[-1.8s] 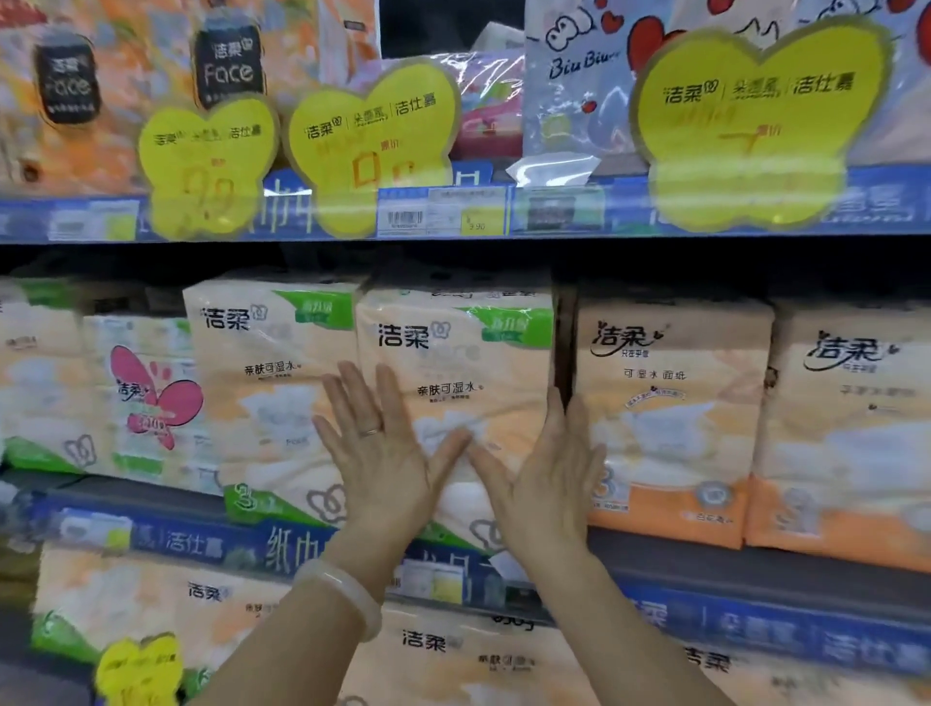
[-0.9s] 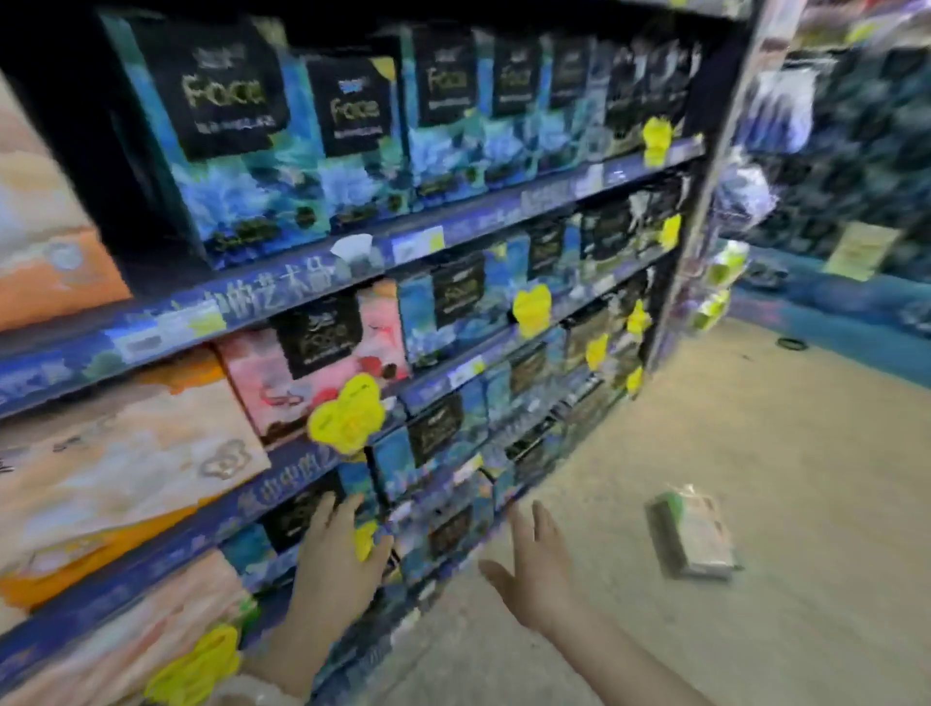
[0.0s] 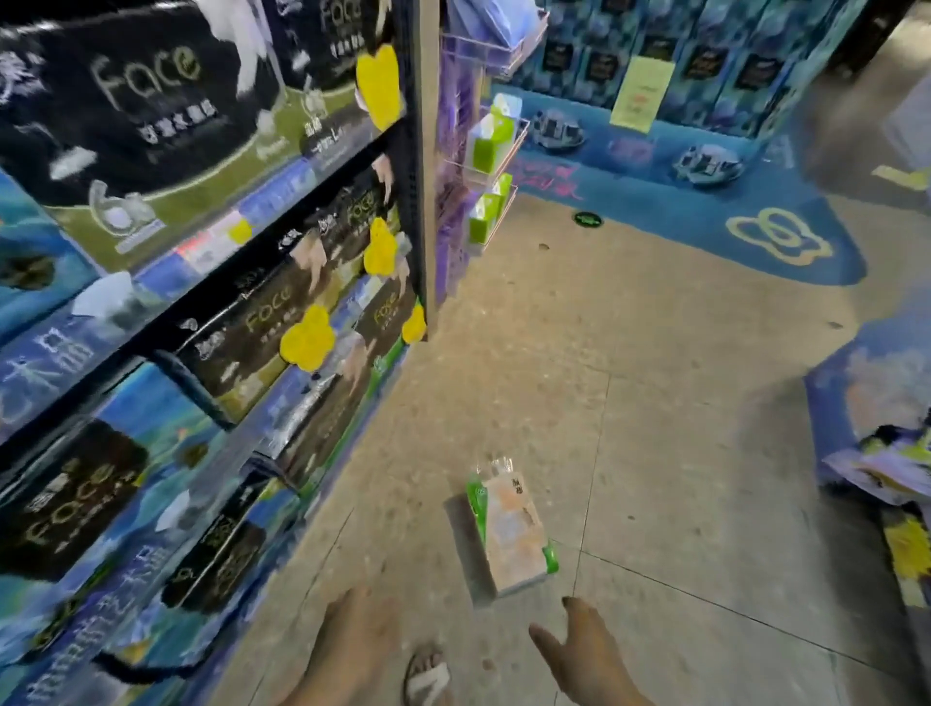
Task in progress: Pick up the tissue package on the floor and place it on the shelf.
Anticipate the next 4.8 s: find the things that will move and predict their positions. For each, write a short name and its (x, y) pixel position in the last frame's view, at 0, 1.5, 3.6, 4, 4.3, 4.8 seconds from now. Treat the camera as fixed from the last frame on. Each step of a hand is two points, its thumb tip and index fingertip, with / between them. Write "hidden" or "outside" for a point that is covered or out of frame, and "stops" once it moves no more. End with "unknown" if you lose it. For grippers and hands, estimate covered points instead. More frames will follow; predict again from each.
peach and green tissue pack with carry handle: (511, 530) (455, 375) hidden hidden hidden hidden
left hand: (391, 603)/(372, 583) (458, 395)/(409, 375) unknown
right hand: (530, 606)/(567, 585) (470, 375)/(482, 356) unknown

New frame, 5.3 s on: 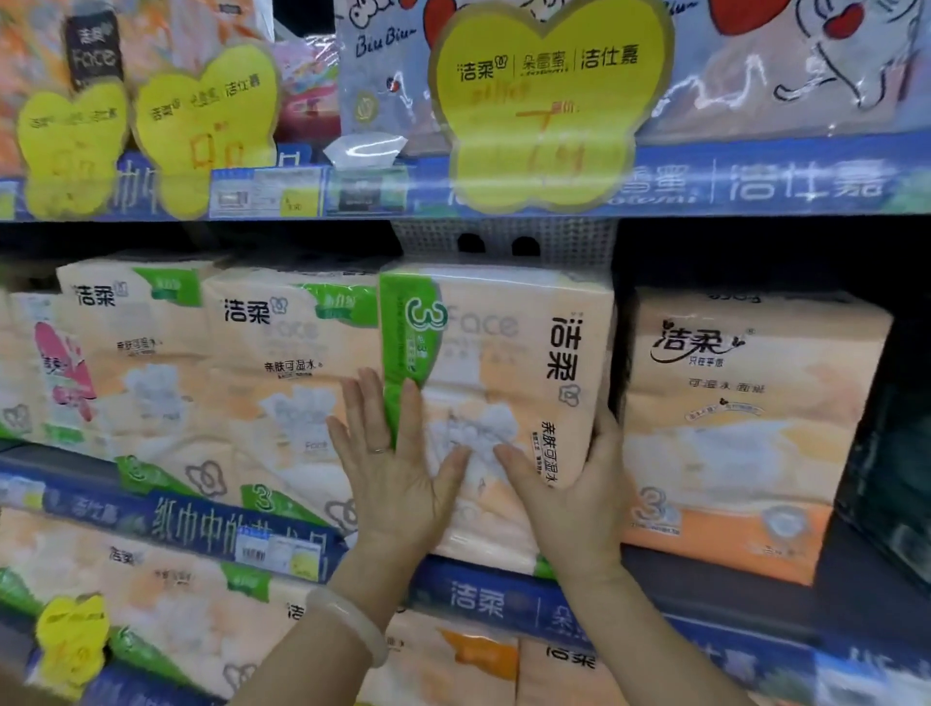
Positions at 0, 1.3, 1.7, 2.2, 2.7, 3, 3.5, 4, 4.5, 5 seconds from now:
orange tissue pack: (745, 432) (745, 432) (745, 432) (745, 432) (679, 426) (685, 427) (684, 429) (687, 429) (710, 450) (723, 452)
left hand: (458, 434)/(402, 367) (491, 547)/(415, 399) (487, 546)/(418, 407) (711, 638)/(668, 495) (633, 578)/(555, 426) (692, 556)/(561, 390) (694, 559)/(566, 391) (660, 600)/(589, 401) (681, 491)/(565, 388) (671, 487)/(574, 391)
right hand: (487, 445)/(582, 384) (469, 544)/(501, 400) (481, 554)/(496, 411) (757, 478)/(893, 433) (728, 508)/(763, 430) (738, 506)/(764, 426) (763, 515)/(777, 439) (740, 532)/(744, 441) (774, 572)/(763, 454) (778, 588)/(769, 459)

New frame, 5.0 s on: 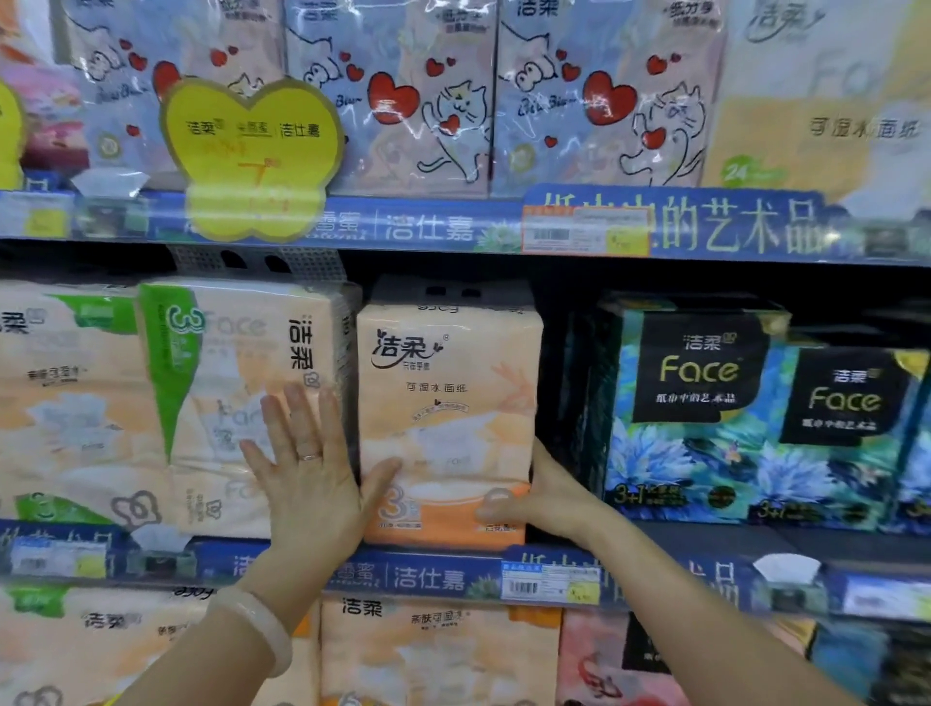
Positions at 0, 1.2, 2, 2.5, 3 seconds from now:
peach and green tissue pack with carry handle: (247, 408) (371, 431) stops
tall blue Face tissue pack: (691, 410) (662, 410) (680, 422) (705, 428) (705, 428)
short blue Face tissue pack: (836, 429) (830, 431) (833, 448) (862, 442) (847, 433)
left hand: (393, 450)/(322, 382) (663, 410)/(593, 407) (665, 421)/(593, 420) (646, 500)/(522, 407) unknown
right hand: (474, 516)/(491, 426) (832, 453)/(873, 450) (867, 464)/(904, 453) (787, 491)/(868, 403) unknown

